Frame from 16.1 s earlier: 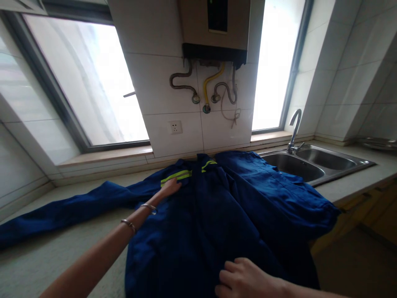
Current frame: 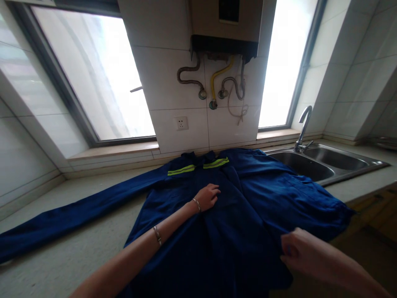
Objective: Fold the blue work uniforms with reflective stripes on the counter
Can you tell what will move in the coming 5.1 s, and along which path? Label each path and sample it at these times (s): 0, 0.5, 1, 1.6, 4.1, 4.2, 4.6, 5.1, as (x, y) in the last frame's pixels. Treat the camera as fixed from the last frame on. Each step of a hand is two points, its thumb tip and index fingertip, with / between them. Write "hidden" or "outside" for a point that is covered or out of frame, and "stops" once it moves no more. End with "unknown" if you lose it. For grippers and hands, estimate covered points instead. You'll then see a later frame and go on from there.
blue work jacket with reflective stripes: (202, 217) (203, 217) (204, 221) (205, 223) (203, 225) (204, 224) (201, 221) (200, 221)
left hand: (216, 197)/(221, 194) outside/(249, 258) (245, 275)/(251, 248) outside/(231, 282) unknown

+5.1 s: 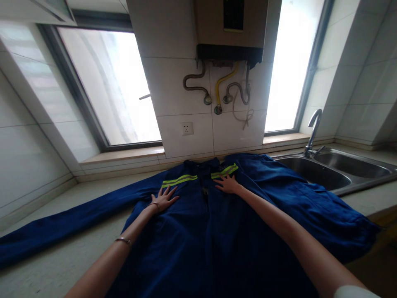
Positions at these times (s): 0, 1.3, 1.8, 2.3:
blue work jacket with reflective stripes: (205, 230) (206, 228) (212, 224) (210, 224)
left hand: (178, 196)/(176, 187) (215, 190)/(216, 188) (223, 197)/(220, 186) (223, 197)/(219, 187)
right hand: (216, 187)/(214, 180) (259, 164)/(261, 164) (265, 145)/(266, 145) (254, 159)/(258, 155)

